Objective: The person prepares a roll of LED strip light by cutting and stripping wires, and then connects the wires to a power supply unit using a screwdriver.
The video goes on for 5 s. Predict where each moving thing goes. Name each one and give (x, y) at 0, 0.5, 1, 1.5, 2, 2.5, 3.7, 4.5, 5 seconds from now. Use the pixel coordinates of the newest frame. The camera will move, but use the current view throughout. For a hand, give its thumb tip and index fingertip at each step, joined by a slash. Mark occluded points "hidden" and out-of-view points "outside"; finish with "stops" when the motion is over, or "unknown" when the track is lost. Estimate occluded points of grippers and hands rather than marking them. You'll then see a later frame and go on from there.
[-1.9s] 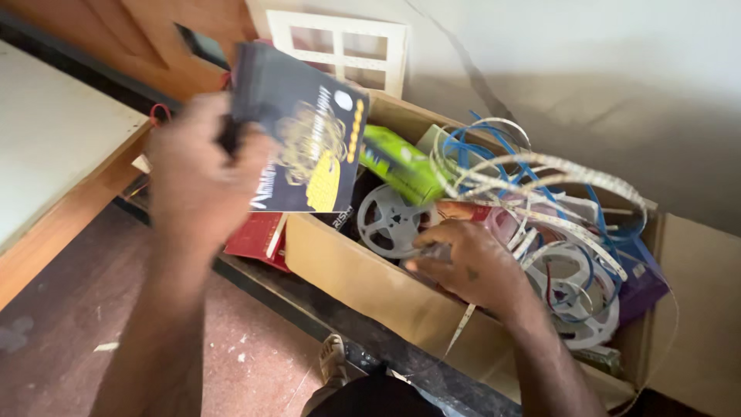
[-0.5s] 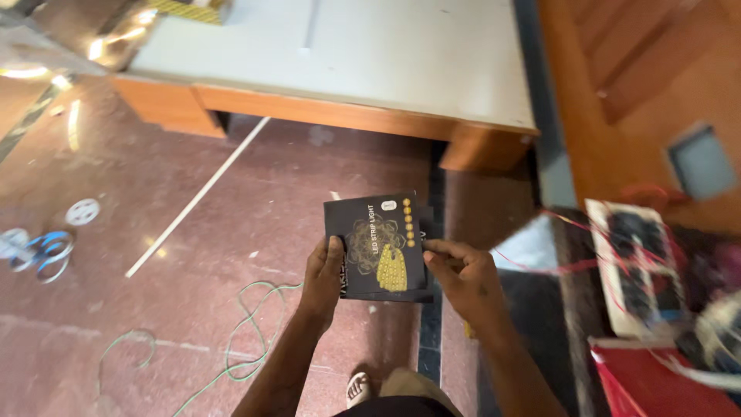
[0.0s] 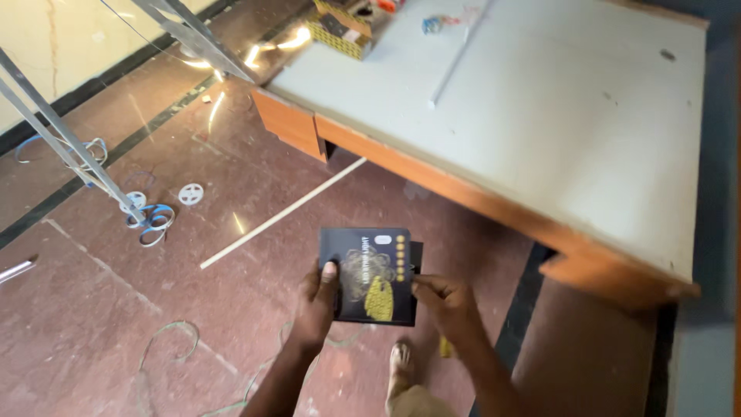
black LED strip light box: (366, 273) (324, 176) (301, 100) (215, 26) (170, 7) (150, 18) (156, 78) (124, 49) (100, 86)
black LED strip light box: (416, 284) (368, 193) (342, 150) (255, 85) (204, 30) hidden hidden (153, 39) (95, 14)
yellow utility knife: (445, 345) hidden hidden hidden hidden hidden hidden (133, 1) outside
left hand: (329, 267)/(341, 260) (294, 195)/(297, 189) (275, 124)/(286, 127) (191, 64)/(199, 70) (149, 16)/(138, 24) (129, 14)/(113, 22) (151, 82)/(153, 94) (145, 70)/(150, 87) (121, 77)/(116, 87)
right hand: (413, 285)/(404, 279) (367, 194)/(361, 183) (344, 122)/(346, 132) (242, 30)/(242, 27) (197, 9)/(183, 3) (173, 16)/(156, 10) (51, 23)/(48, 27) (106, 14)/(123, 28) outside/(88, 9)

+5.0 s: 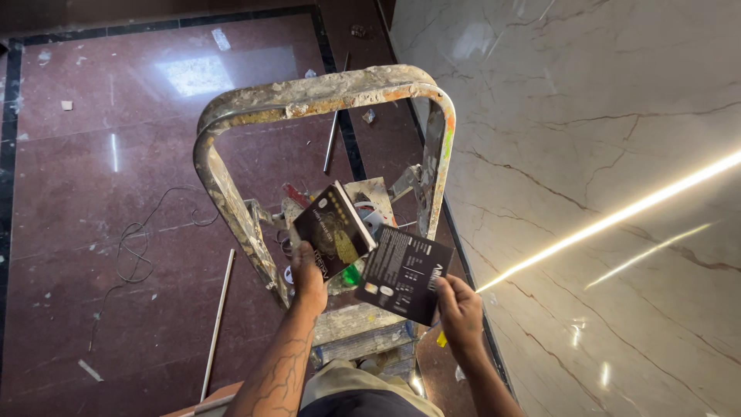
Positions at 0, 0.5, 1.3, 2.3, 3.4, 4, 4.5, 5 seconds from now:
black LED strip light box: (333, 229) (261, 380) hidden (285, 176) stops
black LED strip light box: (403, 273) (421, 303) (374, 292) (347, 279) (337, 289) (272, 372) (200, 348) (267, 331)
white LED strip reel: hidden hidden hidden hidden (358, 276) (393, 278) (357, 310) (348, 315)
LED strips with red wire leads: hidden hidden hidden hidden hidden hidden (397, 292) (388, 271)
yellow utility knife: (441, 338) (456, 354) hidden hidden hidden (439, 344) (428, 346) (416, 348)
left hand: (303, 245)/(316, 239) (292, 329)/(298, 348) (369, 352)/(327, 278) (367, 337)/(367, 262) (363, 334)/(338, 268) outside/(255, 334) (297, 362)/(307, 342) (341, 321)/(341, 310)
right hand: (442, 279)/(431, 275) (461, 296)/(444, 301) (402, 285)/(395, 286) (373, 287)/(370, 281) (370, 297)/(376, 303) (419, 298)/(411, 299) (387, 324)/(380, 316) (385, 290)/(374, 296)

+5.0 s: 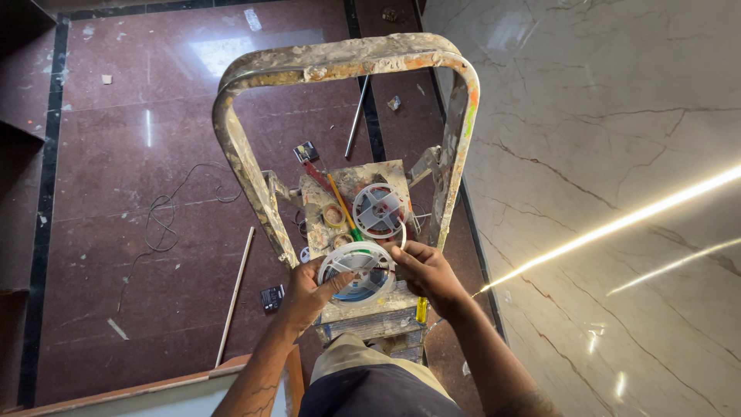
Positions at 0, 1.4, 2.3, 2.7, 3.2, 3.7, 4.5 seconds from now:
white LED strip reel: (379, 211) (376, 213) (432, 279) (481, 289) (546, 276) hidden hidden
white LED strip reel: (357, 275) hidden hidden (505, 411) stops
LED strips with red wire leads: (402, 234) (351, 269) (386, 236) (445, 239) (448, 230) (477, 227) (515, 228)
yellow utility knife: (421, 309) hidden (462, 328) (494, 346) (507, 353) (482, 350) (527, 295)
left hand: (351, 276)/(352, 268) (333, 281)/(351, 287) (401, 261)/(404, 261) (462, 273)/(455, 262) (462, 242)/(463, 235) (510, 246)/(516, 240) (505, 242)/(504, 246)
right hand: (397, 251)/(385, 257) (383, 226)/(399, 242) (465, 273)/(460, 269) (510, 291)/(504, 287) (546, 303)/(529, 304) (507, 290)/(486, 295) (516, 236)/(507, 234)

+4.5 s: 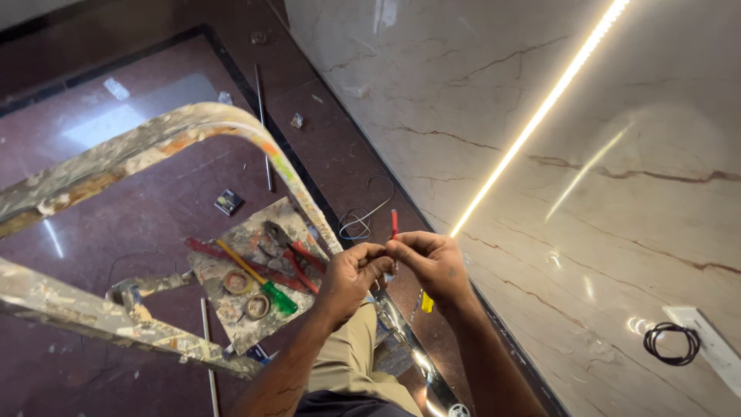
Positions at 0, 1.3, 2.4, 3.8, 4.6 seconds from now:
LED strips with red wire leads: (394, 235) (274, 301) (296, 297) (299, 299) (304, 292)
red-handled pliers: (293, 251) (293, 251) (348, 268) (374, 296) (364, 291)
yellow utility knife: (427, 301) (270, 273) (245, 299) stops
left hand: (388, 254)/(394, 255) (289, 292)/(295, 290) (299, 296)/(306, 298) (311, 291)/(321, 297) (316, 291)/(321, 300)
right hand: (393, 246)/(388, 244) (301, 252)/(298, 226) (325, 302)/(334, 298) (369, 326)/(368, 323) (363, 312)/(378, 317)

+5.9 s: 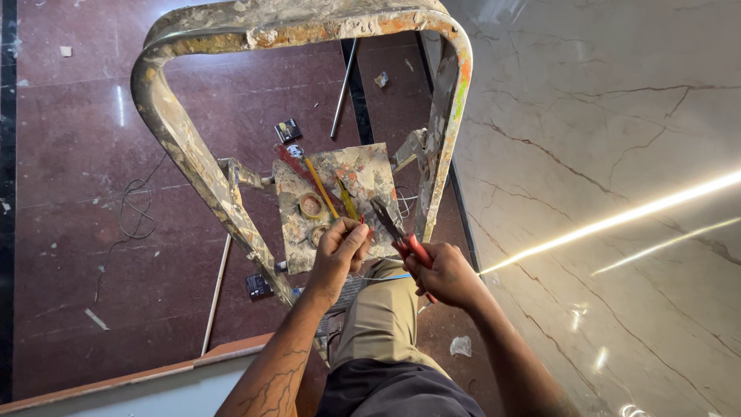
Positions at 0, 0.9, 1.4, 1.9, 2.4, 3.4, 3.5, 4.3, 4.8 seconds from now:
LED strips with red wire leads: (361, 225) (357, 224) (366, 235) (364, 240) (374, 230) (375, 238) (375, 238) (370, 220) (367, 216)
red-handled pliers: (404, 242) (399, 248) (405, 250) (402, 254) (411, 221) (413, 210) (414, 211) (413, 240) (408, 253)
left hand: (364, 227)/(364, 236) (368, 231)/(371, 236) (388, 250)/(365, 250) (372, 235)/(357, 254) (367, 230)/(372, 234) (365, 222)/(376, 227) (368, 222)/(380, 230) (373, 223)/(377, 231) (371, 218)/(375, 225)
right hand: (407, 260)/(406, 262) (410, 270)/(406, 260) (415, 269)/(417, 268) (403, 266)/(399, 282) (394, 246)/(395, 247) (382, 239)/(387, 224) (386, 238)/(390, 226) (407, 261)/(406, 261) (416, 278)/(420, 278)

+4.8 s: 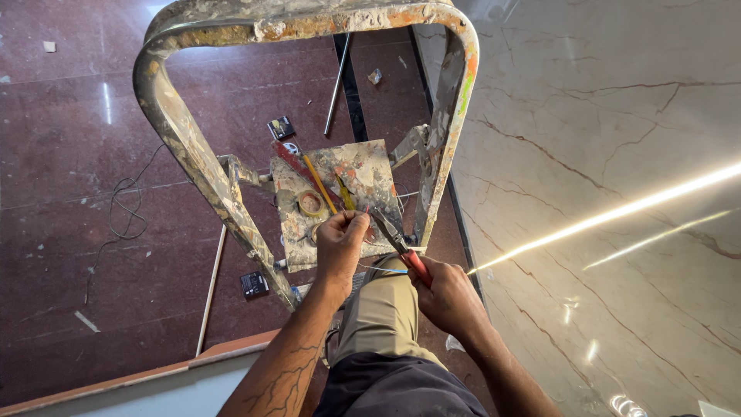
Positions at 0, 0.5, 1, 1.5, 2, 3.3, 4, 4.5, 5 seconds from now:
LED strips with red wire leads: (362, 214) (371, 220) (367, 219) (363, 224) (347, 233) (369, 234) (315, 230) (325, 225) (338, 219)
red-handled pliers: (404, 250) (400, 253) (399, 249) (393, 248) (409, 244) (408, 246) (364, 196) (343, 171) (347, 175)
left hand: (366, 215)/(370, 222) (374, 222)/(375, 227) (372, 223)/(374, 227) (389, 238)/(358, 249) (374, 226)/(357, 235) (385, 245)/(384, 247) (335, 228)/(325, 240) (327, 236)/(342, 238) (339, 232)/(348, 229)
right hand: (411, 274)/(416, 274) (396, 271)/(393, 280) (397, 271)/(404, 279) (402, 274)/(401, 282) (401, 253)/(400, 271) (413, 264)/(413, 256) (359, 212)/(375, 218) (335, 198)/(349, 184) (367, 184)/(354, 200)

